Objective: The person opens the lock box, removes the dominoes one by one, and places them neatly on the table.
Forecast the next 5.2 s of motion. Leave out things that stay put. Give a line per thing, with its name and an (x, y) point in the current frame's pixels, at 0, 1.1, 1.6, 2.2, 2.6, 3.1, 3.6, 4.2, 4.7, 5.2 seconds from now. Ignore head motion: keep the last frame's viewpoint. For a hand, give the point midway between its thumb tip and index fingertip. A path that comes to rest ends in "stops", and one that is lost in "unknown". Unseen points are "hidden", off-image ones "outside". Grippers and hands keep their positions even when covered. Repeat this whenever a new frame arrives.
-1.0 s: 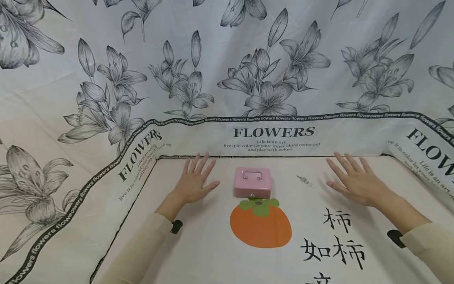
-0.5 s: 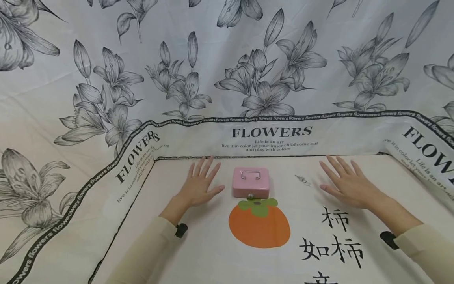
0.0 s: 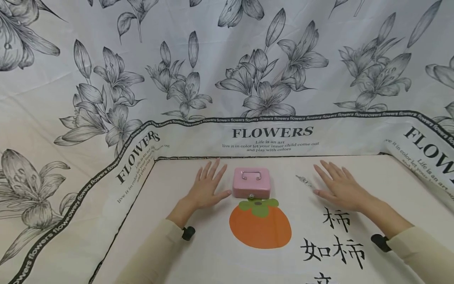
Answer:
left hand: (236, 177) (243, 182) (245, 181) (246, 182) (247, 180) (249, 182) stops
right hand: (321, 177) (315, 180) (312, 179) (310, 180) (310, 180) (310, 180) (308, 181) (308, 181) (308, 179) (304, 180)

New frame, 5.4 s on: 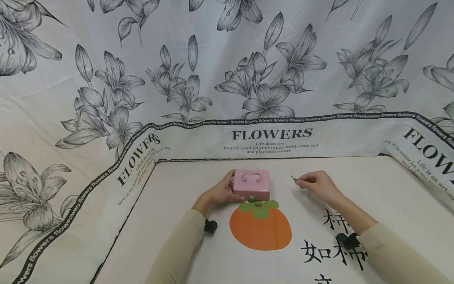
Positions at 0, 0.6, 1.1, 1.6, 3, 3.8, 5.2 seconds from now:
small silver keys on a ring: (297, 181) (292, 189) (285, 192) (279, 195) (261, 199) (256, 198) (252, 197)
right hand: (302, 182) (297, 188) (291, 192) (285, 194) (269, 199) (265, 201) (258, 199)

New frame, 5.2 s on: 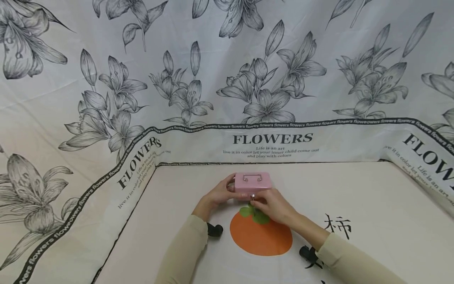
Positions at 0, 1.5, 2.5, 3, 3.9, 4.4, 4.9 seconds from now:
right hand: (259, 203) (263, 204) (276, 200) (272, 188) (271, 186) (270, 185) (269, 181)

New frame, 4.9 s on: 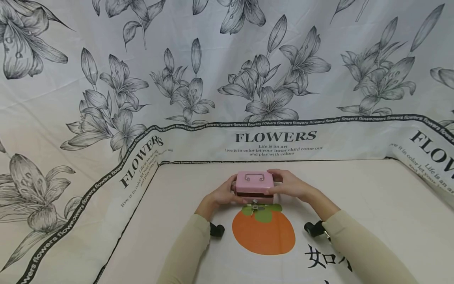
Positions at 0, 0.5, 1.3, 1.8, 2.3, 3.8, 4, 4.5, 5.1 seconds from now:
right hand: (272, 180) (273, 174) (271, 167) (271, 166) (272, 162) (274, 165) (276, 166) (277, 174) (267, 187)

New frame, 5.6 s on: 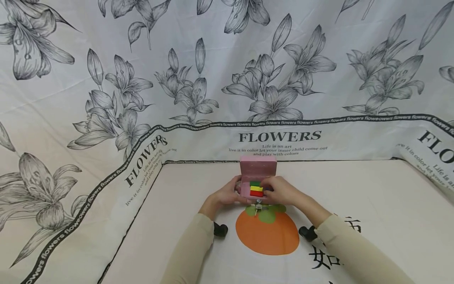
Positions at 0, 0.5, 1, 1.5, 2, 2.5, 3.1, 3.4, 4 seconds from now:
right hand: (268, 190) (266, 191) (264, 191) (262, 191) (263, 190) (261, 190) (258, 191) (256, 191) (254, 194)

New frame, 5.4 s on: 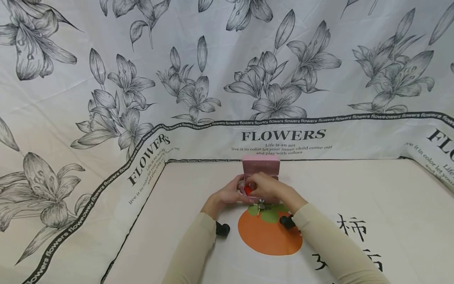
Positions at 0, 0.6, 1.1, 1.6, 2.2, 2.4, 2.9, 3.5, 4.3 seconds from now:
red domino: (248, 189) (251, 186) (253, 185) (260, 185) (267, 185) (269, 184) (273, 184) (279, 184) (291, 186)
right hand: (254, 192) (256, 188) (259, 185) (265, 186) (271, 185) (274, 185) (277, 184) (284, 185) (296, 187)

